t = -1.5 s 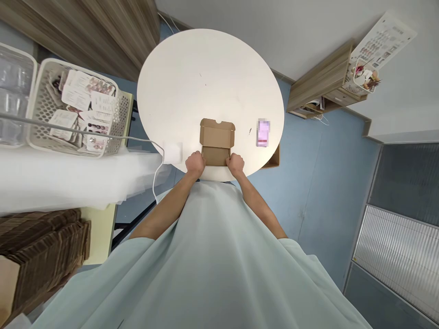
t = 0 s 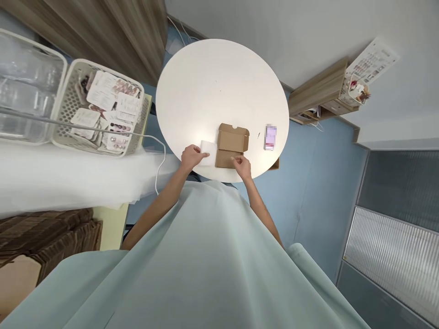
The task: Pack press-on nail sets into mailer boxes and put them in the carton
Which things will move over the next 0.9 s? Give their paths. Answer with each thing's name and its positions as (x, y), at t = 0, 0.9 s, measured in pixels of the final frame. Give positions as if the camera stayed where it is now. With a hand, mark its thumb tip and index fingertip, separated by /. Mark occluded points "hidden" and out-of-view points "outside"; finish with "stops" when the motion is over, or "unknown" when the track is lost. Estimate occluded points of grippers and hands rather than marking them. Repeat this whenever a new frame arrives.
small white foam sheet: (208, 154) (229, 158)
left hand: (207, 156)/(200, 152) (225, 160)/(224, 157)

